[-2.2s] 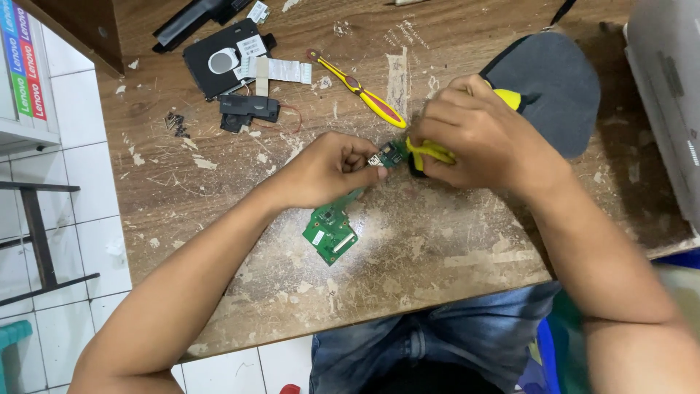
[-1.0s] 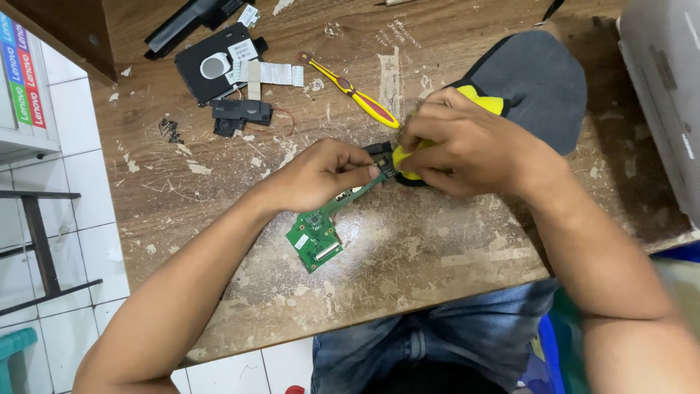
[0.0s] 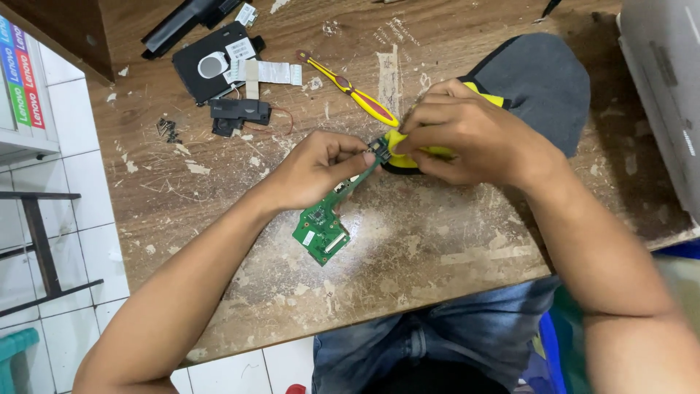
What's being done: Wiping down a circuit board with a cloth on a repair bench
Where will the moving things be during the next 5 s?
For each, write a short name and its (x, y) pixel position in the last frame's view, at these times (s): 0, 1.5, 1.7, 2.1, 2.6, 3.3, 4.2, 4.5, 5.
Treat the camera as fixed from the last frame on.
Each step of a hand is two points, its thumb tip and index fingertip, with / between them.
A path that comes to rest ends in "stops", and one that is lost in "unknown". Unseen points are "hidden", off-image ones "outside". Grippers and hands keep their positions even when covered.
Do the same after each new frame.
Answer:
gray and yellow cloth: (509, 104) (515, 115) (526, 114) (508, 115) (504, 113) (503, 116) (515, 117) (495, 118) (514, 119)
left hand: (375, 162)/(377, 179) (372, 159)/(372, 175) (373, 160)/(373, 175) (370, 155)/(363, 173) (371, 160)/(377, 170) (376, 166)/(368, 180) (376, 168)/(367, 184) (379, 172)/(369, 185) (376, 168)/(375, 179)
right hand: (408, 152)/(400, 152) (398, 135)/(410, 141) (414, 117)/(432, 129) (397, 138)/(405, 147) (392, 145)/(405, 155) (390, 144)/(394, 151) (401, 128)/(404, 132) (381, 149)/(385, 149) (398, 130)/(401, 132)

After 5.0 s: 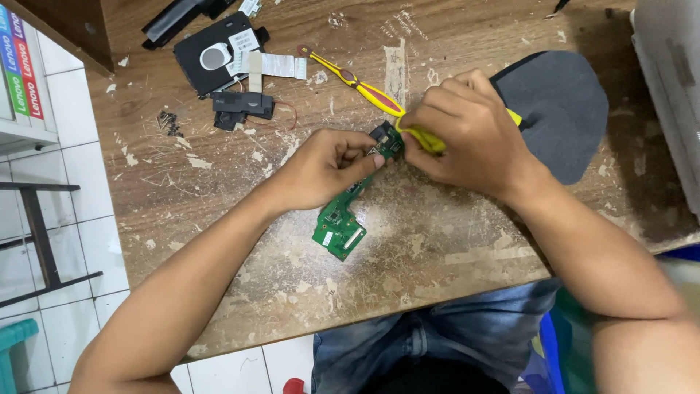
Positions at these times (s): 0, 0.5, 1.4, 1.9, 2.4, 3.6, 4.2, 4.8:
green circuit board: (348, 196) (359, 188) (363, 185) stops
gray and yellow cloth: (526, 117) (527, 118) (511, 120) (515, 120) (516, 119) (507, 117) stops
left hand: (382, 165)/(380, 176) (378, 165)/(383, 166) (378, 170)/(389, 157) (376, 165)/(388, 155) (375, 161)/(388, 154) (371, 152)/(392, 151) stops
right hand: (405, 127)/(408, 129) (408, 123)/(417, 130) (390, 147)/(398, 146) (389, 142)/(397, 142) (390, 144)/(396, 146) (384, 147)/(391, 146) (385, 148)/(391, 149) (384, 150)/(391, 152)

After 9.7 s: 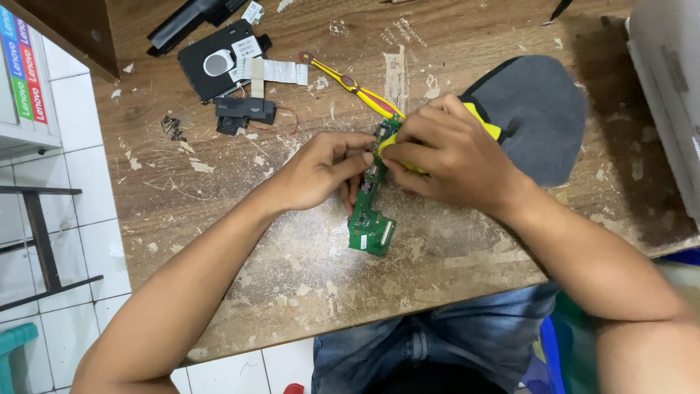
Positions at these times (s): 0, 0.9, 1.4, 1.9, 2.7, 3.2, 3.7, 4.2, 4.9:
right hand: (383, 158)/(389, 156) (384, 155)/(389, 155) (384, 154)/(390, 153) (385, 152)/(391, 150) (381, 157)/(387, 157) (385, 150)/(389, 149) (382, 154)/(388, 153) (384, 148)/(398, 151) (390, 143)/(401, 146)

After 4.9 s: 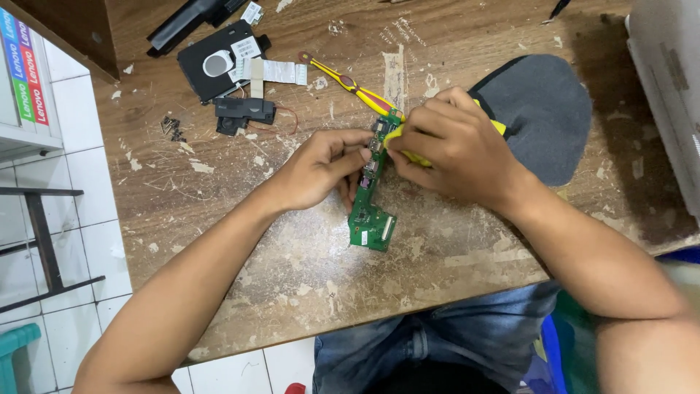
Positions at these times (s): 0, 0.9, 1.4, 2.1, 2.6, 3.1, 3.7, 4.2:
right hand: (390, 142)/(401, 145) (380, 156)/(387, 154) (382, 152)/(387, 150) (387, 163)/(389, 137) (390, 155)/(394, 143) (399, 146)/(403, 136) (391, 141)/(394, 136) (382, 149)/(390, 144)

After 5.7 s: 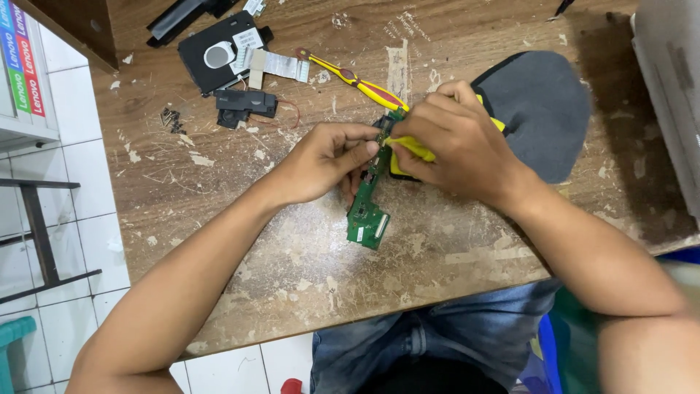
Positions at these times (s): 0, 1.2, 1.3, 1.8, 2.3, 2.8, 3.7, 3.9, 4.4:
left hand: (375, 152)/(392, 147) (376, 151)/(391, 148) (376, 151)/(392, 148) (377, 152)/(392, 147) (377, 150)/(391, 146) (375, 149)/(391, 145) (375, 147)/(391, 143) (375, 146)/(390, 141) (374, 153)/(389, 131)

